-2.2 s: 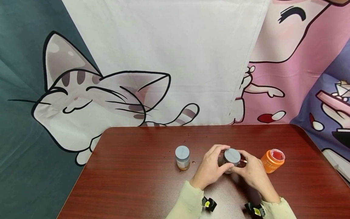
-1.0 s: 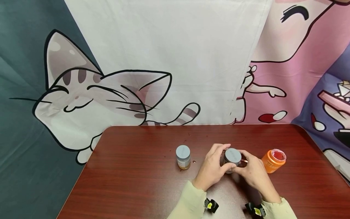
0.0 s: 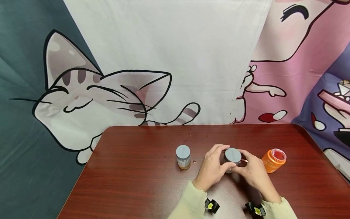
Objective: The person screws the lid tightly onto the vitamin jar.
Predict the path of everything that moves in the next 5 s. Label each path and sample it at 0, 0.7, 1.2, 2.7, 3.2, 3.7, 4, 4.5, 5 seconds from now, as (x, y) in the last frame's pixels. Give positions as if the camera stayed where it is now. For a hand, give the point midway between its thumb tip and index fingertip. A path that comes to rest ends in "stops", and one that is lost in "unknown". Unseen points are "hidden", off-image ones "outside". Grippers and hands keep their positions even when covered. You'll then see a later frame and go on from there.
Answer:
left hand: (234, 156) (234, 156) (233, 156) (235, 156) (235, 160) (234, 156) (231, 153) (247, 157) (260, 163)
right hand: (233, 161) (233, 161) (232, 161) (232, 161) (231, 160) (231, 159) (234, 160) (264, 153) (275, 157)

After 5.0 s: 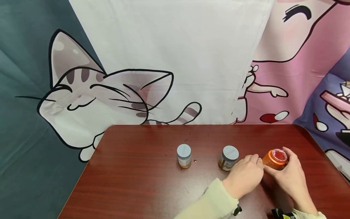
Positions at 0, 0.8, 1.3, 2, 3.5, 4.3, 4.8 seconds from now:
orange jar lid: (251, 162) (248, 160) (256, 161) (272, 155) stops
left hand: (261, 163) (260, 169) (262, 169) (276, 161) (280, 160) (280, 159) (276, 157)
right hand: (276, 157) (277, 159) (274, 161) (274, 162) (274, 163) (274, 163) (271, 164)

